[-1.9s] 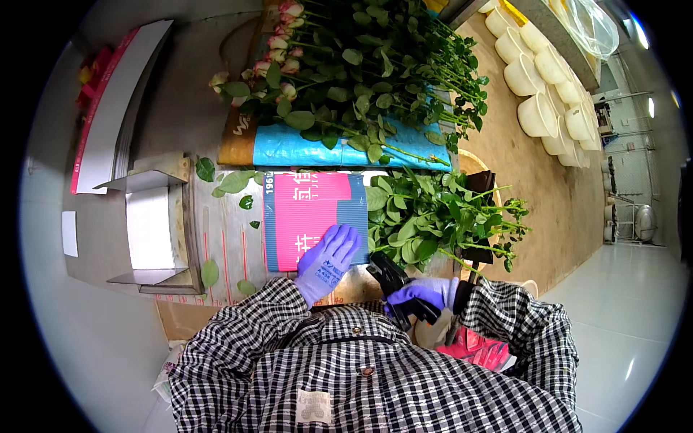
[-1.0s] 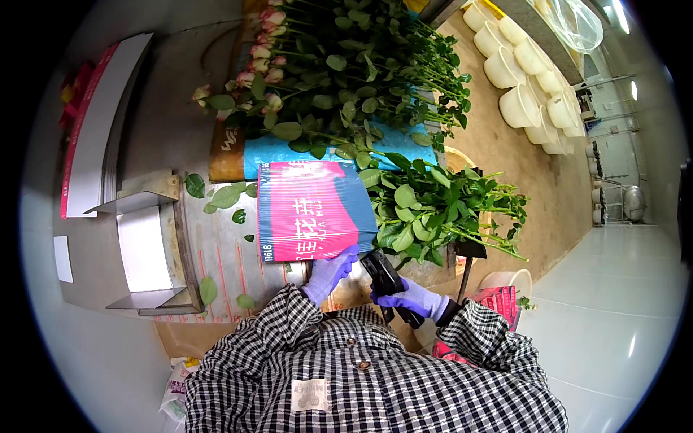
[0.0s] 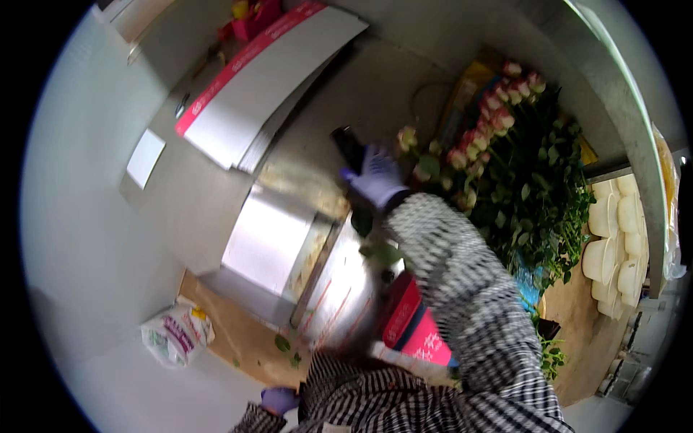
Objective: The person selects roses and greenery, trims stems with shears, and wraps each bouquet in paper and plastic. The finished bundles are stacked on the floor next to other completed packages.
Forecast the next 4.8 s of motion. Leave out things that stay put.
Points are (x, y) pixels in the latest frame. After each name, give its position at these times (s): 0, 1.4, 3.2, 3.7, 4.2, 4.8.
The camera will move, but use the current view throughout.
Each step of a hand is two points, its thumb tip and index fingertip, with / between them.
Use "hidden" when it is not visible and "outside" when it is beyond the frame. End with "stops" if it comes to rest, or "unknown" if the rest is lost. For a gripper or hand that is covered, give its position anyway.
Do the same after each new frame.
rose bouquet in pink and blue paper: (424, 330) (506, 323) (440, 278) (439, 293) (471, 304) (451, 301)
black plier stapler: (352, 154) (377, 183) stops
black stem cutter blade with long handle: hidden hidden hidden (505, 361) (505, 344) (505, 344)
left hand: (303, 396)/(298, 394) (511, 357)/(531, 337) (519, 325)/(516, 322) (506, 328)/(508, 324) (522, 338)/(531, 327) (516, 332)/(519, 328)
right hand: (347, 176)/(371, 154) (524, 353)/(519, 351) unknown

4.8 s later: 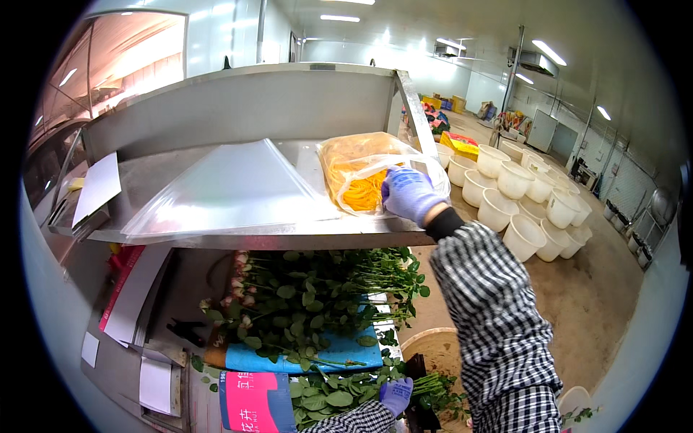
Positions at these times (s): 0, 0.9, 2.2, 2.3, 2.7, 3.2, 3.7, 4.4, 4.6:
rose bouquet in pink and blue paper: (319, 398) (322, 405) outside outside (350, 427) (332, 401) outside outside outside
yellow rubber band: hidden (463, 336) hidden hidden (376, 424) (435, 394) (536, 371) (652, 296) (626, 304)
clear plastic bouquet sleeve: hidden hidden hidden hidden hidden hidden hidden (210, 196) (224, 186)
left hand: (405, 389)/(407, 385) (380, 413)/(379, 390) outside/(388, 422) outside/(390, 428) outside/(398, 421) (249, 391)/(236, 375) outside (215, 248)/(209, 220) (191, 223)/(194, 219)
right hand: (387, 195)/(388, 191) (495, 339)/(487, 344) outside outside outside/(430, 432) outside outside/(377, 414) outside/(529, 419) outside

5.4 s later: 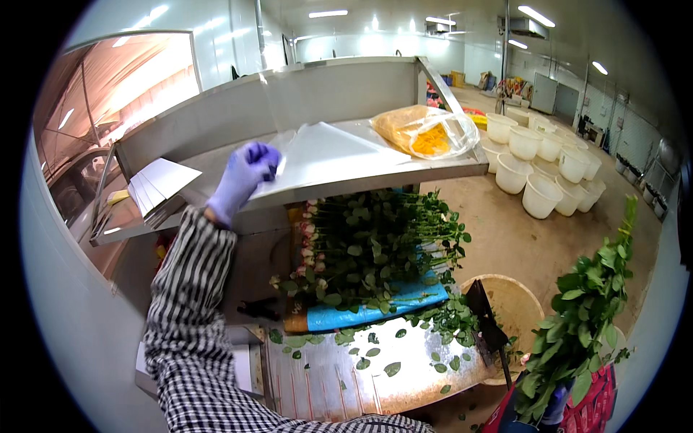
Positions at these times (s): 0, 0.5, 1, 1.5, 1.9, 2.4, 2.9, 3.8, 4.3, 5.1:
rose bouquet in pink and blue paper: (563, 352) (519, 386) (502, 407) (485, 371) (444, 345) (446, 359) (410, 379) (518, 432) hidden outside
yellow rubber band: (627, 228) (538, 311) (431, 364) hidden hidden hidden hidden hidden hidden hidden
clear plastic bouquet sleeve: (276, 124) (375, 322) (387, 320) (444, 339) (465, 328) (472, 357) (413, 381) outside hidden outside
left hand: (278, 168)/(277, 168) (408, 368)/(402, 362) (408, 362)/(405, 357) (467, 375)/(467, 367) (490, 372)/(493, 367) (482, 376)/(484, 370) (378, 425)/(379, 432) unknown
right hand: (540, 386)/(549, 370) (535, 411)/(541, 390) (515, 429)/(519, 410) (476, 394)/(475, 366) (432, 351)/(442, 333) (409, 367)/(405, 349) (464, 402)/(461, 398) outside unknown

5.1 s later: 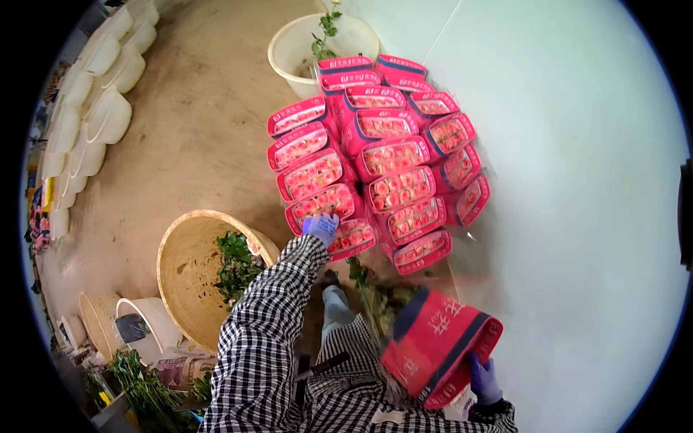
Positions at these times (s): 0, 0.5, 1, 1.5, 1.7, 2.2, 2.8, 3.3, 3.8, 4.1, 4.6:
rose bouquet in pink and blue paper: (417, 330) (392, 342) (326, 274) (353, 253) (339, 251) (339, 251) (339, 251) (339, 251) hidden hidden hidden
clear plastic bouquet sleeve: (412, 330) (380, 345) (326, 274) (353, 253) (339, 252) (339, 252) (339, 252) (339, 252) hidden hidden hidden
packaged pink rose bundle: (322, 206) (299, 176) (291, 176) (318, 192) (316, 190) (316, 190) (316, 190) (316, 190) hidden hidden hidden
metal rod with black T-handle: hidden hidden hidden hidden hidden hidden (350, 66) (350, 66) (350, 66) (344, 68) (284, 15)
left hand: (333, 235)/(330, 217) (305, 201)/(305, 192) (299, 199)/(303, 187) (328, 210)/(329, 197) (323, 237)/(315, 214) (340, 345)/(337, 346) (249, 246)/(243, 250) (280, 174)/(275, 174) (256, 152)/(260, 164) (240, 97)/(247, 103) (293, 21)/(302, 28)
right hand: (470, 352)/(460, 349) (444, 375)/(439, 364) (337, 287)/(344, 280) (355, 258)/(357, 260) (344, 294)/(342, 285) (358, 242)/(362, 229) (359, 249)/(353, 241) (353, 250)/(350, 245) (365, 51)/(373, 51) (362, 73)/(370, 78) (296, 12)/(292, 17)

